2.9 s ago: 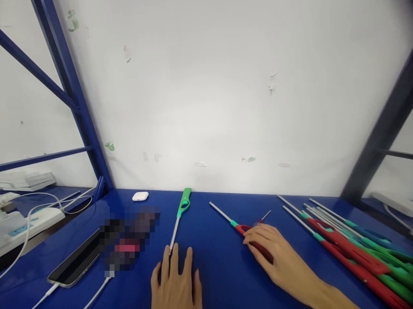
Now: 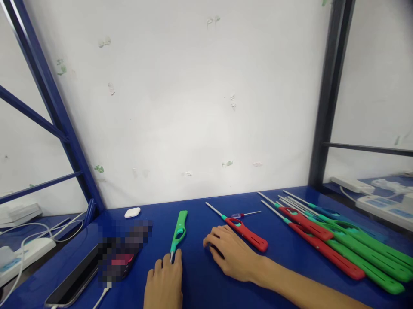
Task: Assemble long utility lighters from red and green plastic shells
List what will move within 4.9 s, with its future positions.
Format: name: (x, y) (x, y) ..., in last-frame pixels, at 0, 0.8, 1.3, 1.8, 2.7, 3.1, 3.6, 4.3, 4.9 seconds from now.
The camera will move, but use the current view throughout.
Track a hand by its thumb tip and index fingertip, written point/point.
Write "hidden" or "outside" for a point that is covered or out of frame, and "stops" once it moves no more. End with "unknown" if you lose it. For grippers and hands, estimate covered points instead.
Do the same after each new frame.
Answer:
green utility lighter: (179, 233) (198, 236) (208, 248) (206, 250) (211, 252) (213, 248) (211, 248) (210, 245) (206, 231)
left hand: (163, 284)/(178, 252) (180, 252)/(184, 251) (193, 258)/(196, 254) (189, 258)/(194, 259) (199, 258)/(199, 255) (199, 258)/(200, 246) (196, 256)/(199, 251) (190, 254)/(198, 244) (185, 246)/(189, 239)
right hand: (214, 249)/(206, 251) (219, 236)/(212, 222) (213, 248)/(216, 244) (216, 242)/(215, 244) (216, 261)/(222, 250) (216, 257)/(224, 246) (216, 252)/(221, 244) (218, 243)/(213, 238) (219, 223)/(215, 206)

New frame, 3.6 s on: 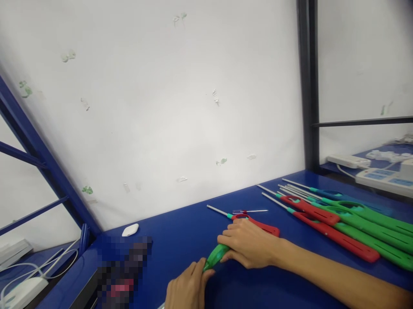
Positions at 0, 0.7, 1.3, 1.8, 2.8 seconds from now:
green utility lighter: (217, 255) (216, 251) (209, 238) stops
left hand: (202, 267)/(205, 260) (196, 267)/(203, 253) (188, 260)/(191, 250) (192, 261)/(196, 251) (190, 264)/(197, 256)
right hand: (222, 260)/(226, 249) (222, 250)/(216, 244) (219, 228)/(213, 209) (220, 224)/(214, 202) (222, 220)/(214, 202)

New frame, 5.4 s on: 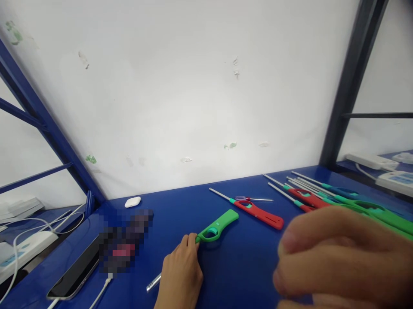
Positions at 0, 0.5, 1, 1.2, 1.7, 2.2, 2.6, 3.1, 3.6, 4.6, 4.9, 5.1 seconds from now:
green utility lighter: hidden (214, 230) (206, 233) (205, 239) (211, 246) (214, 242) (213, 242) (214, 239) (215, 238) stops
small purple-handled screwdriver: (249, 199) (249, 199) (249, 199) (249, 199) (245, 197) (236, 212) (245, 223) (250, 222) (258, 222) (261, 225) (260, 219) (260, 228)

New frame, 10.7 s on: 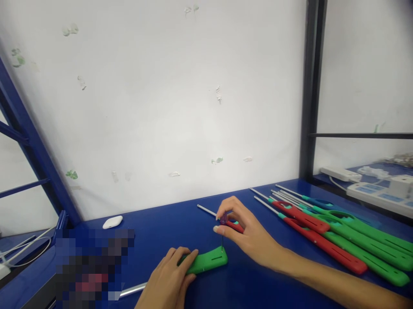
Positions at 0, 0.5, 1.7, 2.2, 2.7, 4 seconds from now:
small purple-handled screwdriver: (223, 226) (221, 222) (264, 237) (260, 234) (262, 232) (264, 235)
left hand: (187, 270)/(200, 252) (186, 271)/(201, 252) (185, 274)/(200, 253) (186, 276)/(200, 253) (190, 272)/(202, 254) (172, 275)/(183, 279)
right hand: (217, 224)/(217, 219) (219, 220)/(212, 213) (218, 245)/(231, 255) (222, 251)/(227, 257) (219, 250)/(226, 255) (216, 260)/(217, 254)

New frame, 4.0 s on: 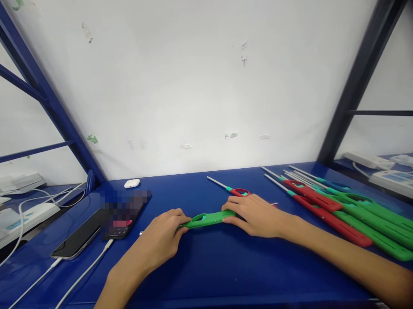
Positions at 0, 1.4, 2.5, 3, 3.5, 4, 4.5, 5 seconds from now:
green utility lighter: (205, 220) (210, 217) (210, 225) (212, 224) (213, 221) stops
small purple-handled screwdriver: (272, 204) hidden (220, 197) stops
clear fuel tank: hidden hidden (202, 245) (202, 245) (192, 221) (201, 223) (219, 230) (220, 230)
metal nozzle tube with wires: hidden hidden (130, 252) (136, 248) (178, 201) (197, 207) (173, 189) (201, 187)
teal plastic trigger: hidden hidden (195, 217) (199, 221) (185, 215) stops
left hand: (185, 225)/(193, 229) (186, 220)/(192, 224) (184, 215)/(189, 220) (186, 212)/(190, 218) (174, 201)/(179, 204) (191, 207)/(199, 207) (167, 193)/(172, 190) (203, 185)/(207, 183)
right hand: (224, 219)/(224, 216) (221, 216)/(227, 217) (224, 210)/(218, 206) (218, 225)/(211, 215) (220, 214)/(214, 202) (208, 247)/(200, 220) (215, 233)/(213, 235) (213, 236)/(208, 228)

